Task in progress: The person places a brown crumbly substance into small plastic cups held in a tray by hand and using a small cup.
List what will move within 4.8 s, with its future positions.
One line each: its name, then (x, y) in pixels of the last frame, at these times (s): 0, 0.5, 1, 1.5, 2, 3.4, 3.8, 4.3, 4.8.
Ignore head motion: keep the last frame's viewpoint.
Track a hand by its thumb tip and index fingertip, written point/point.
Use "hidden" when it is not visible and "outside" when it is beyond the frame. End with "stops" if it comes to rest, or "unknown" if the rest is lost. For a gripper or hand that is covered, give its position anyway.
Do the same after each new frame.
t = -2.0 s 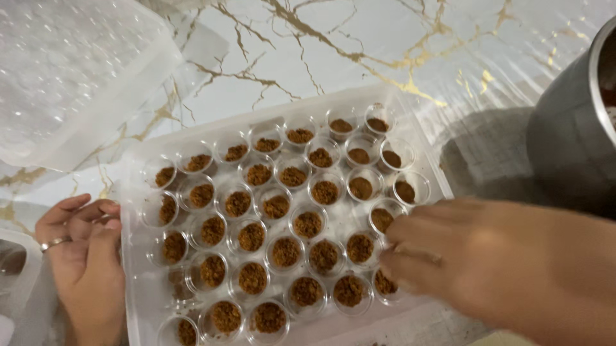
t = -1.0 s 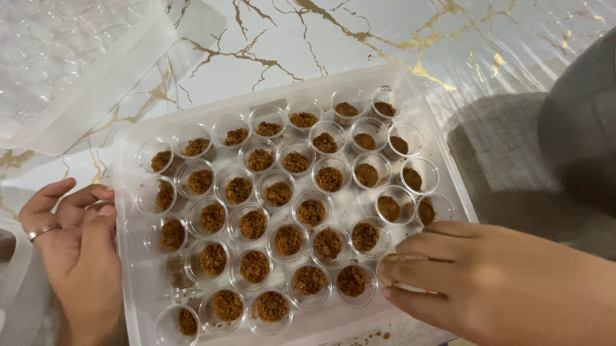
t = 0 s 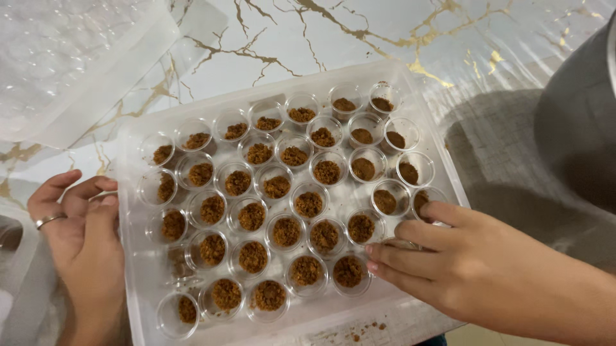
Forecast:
small clear plastic tamping cup: (397, 253) (401, 268) (401, 254) (398, 248) hidden hidden hidden hidden hidden
right hand: (424, 283)/(375, 259) (442, 306)/(386, 288) (438, 288)/(386, 267) (432, 286)/(381, 259) (434, 278)/(385, 256) (421, 282)/(378, 263) (421, 279)/(387, 266) (418, 274)/(378, 260) (438, 281)/(383, 262)

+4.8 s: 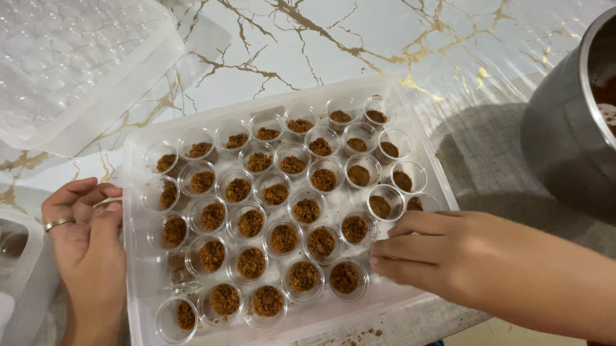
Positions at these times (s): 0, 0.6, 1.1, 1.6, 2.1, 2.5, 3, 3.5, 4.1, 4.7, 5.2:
small clear plastic tamping cup: hidden hidden hidden hidden (412, 265) (393, 269) (391, 261) (400, 246) (394, 241) hidden hidden
right hand: (433, 278)/(380, 261) (431, 287)/(380, 265) (412, 275)/(375, 261) (407, 281)/(370, 260) (432, 284)/(385, 258) (425, 278)/(382, 266) (431, 276)/(384, 260) (436, 280)/(390, 252) (426, 268)/(383, 243) (426, 265)/(379, 241) (419, 276)/(378, 268)

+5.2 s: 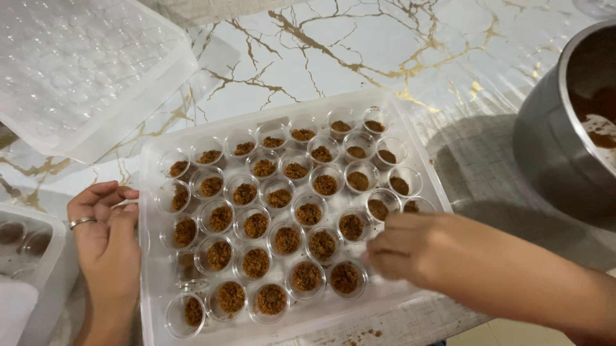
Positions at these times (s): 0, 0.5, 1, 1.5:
small clear plastic tamping cup: hidden (411, 256) (368, 224) (361, 231)
right hand: (419, 271)/(381, 263) (438, 274)/(387, 234) (415, 227)/(352, 207) (389, 237)/(344, 221)

